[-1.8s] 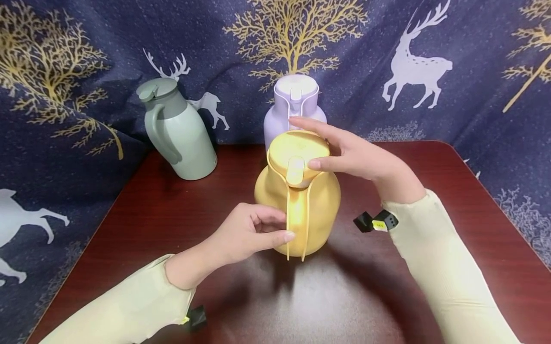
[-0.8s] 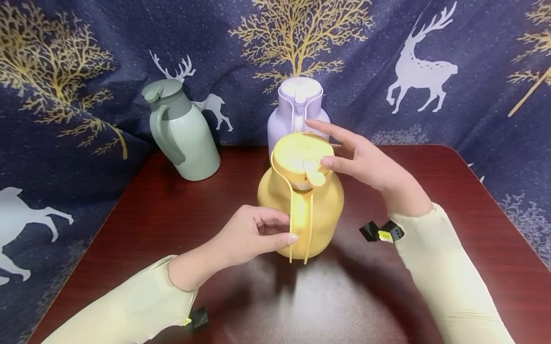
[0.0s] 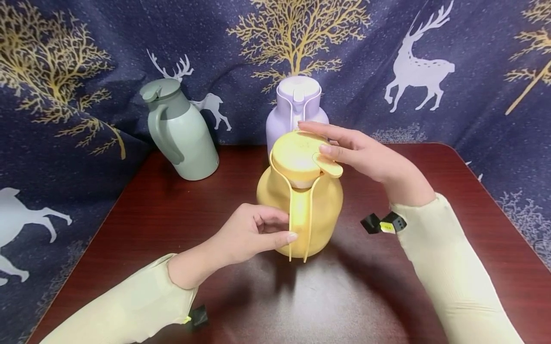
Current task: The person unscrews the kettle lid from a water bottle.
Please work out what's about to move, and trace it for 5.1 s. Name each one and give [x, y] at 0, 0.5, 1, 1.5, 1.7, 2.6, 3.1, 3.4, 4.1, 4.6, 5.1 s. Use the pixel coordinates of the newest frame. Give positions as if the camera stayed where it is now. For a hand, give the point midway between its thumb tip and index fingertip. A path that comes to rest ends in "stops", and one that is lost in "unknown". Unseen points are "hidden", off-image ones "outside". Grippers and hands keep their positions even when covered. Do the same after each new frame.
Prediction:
right hand: [309, 140] [313, 151] [313, 143] [308, 154] [309, 151] [306, 153] [304, 148] [302, 154] [303, 149] [305, 150] [306, 145]

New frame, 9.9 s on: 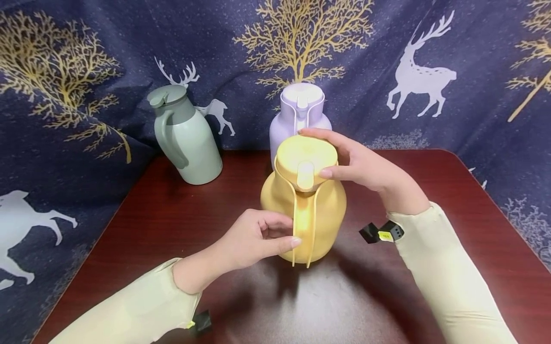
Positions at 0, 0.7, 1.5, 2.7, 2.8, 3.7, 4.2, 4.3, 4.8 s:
right hand: [306, 151] [308, 150] [310, 161] [319, 158] [318, 157] [314, 152] [313, 156] stops

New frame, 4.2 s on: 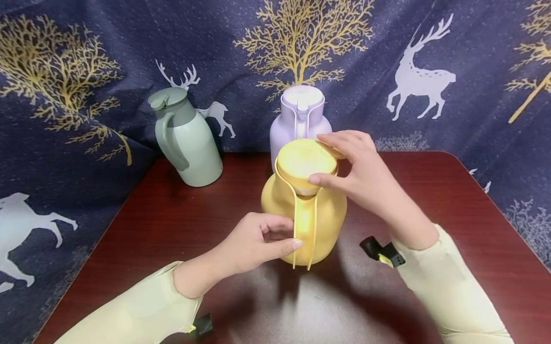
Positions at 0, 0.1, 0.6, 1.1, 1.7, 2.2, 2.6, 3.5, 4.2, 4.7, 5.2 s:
yellow and white kettle lid: [307, 164] [307, 164] [307, 164] [307, 164] [307, 163] [307, 164] [307, 163] [307, 162] [312, 149] [343, 133] [395, 158]
right hand: [313, 157] [311, 161] [309, 159] [317, 151] [313, 159] [312, 155] [315, 155] [314, 156] [320, 141] [352, 126] [405, 154]

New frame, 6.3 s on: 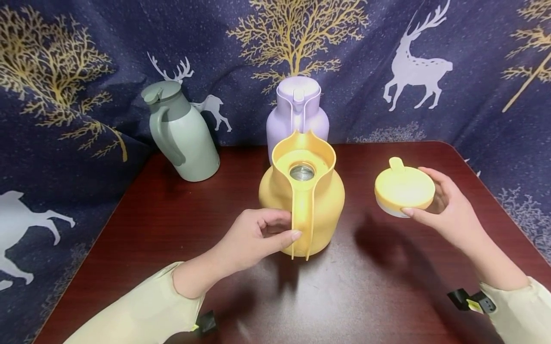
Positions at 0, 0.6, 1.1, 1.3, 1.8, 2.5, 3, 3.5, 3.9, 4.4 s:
yellow and white kettle lid: [404, 190] [404, 207] [401, 213] [399, 216] [394, 218] [377, 222] [379, 223] [381, 223] [383, 223] [391, 225]
left hand: [301, 232] [301, 232] [301, 232] [301, 232] [302, 232] [301, 231] [306, 227] [312, 229] [310, 229] [302, 223]
right hand: [411, 191] [410, 205] [399, 213] [398, 216] [390, 220] [373, 225] [375, 227] [384, 224] [387, 225] [396, 227]

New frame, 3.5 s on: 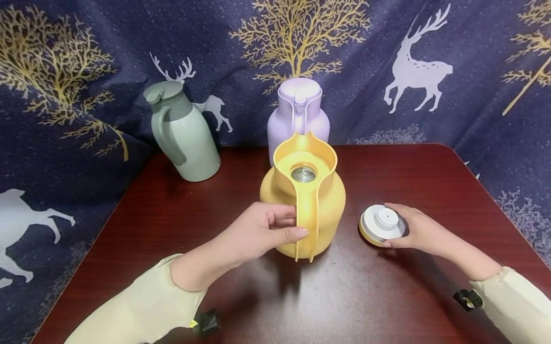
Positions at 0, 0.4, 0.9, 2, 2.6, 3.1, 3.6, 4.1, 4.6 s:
yellow thermos kettle: [303, 204] [305, 204] [314, 202] [351, 175] [367, 158] [374, 152] [379, 146] [383, 140] [390, 135]
yellow and white kettle lid: [381, 225] [383, 225] [392, 227] [407, 218] [408, 211] [417, 198] [419, 187] [422, 176] [427, 165]
left hand: [313, 229] [311, 230] [303, 224] [351, 180] [371, 160] [384, 147] [391, 141] [401, 136] [407, 131]
right hand: [385, 226] [387, 226] [396, 229] [410, 220] [416, 212] [424, 198] [425, 188] [425, 179] [426, 167]

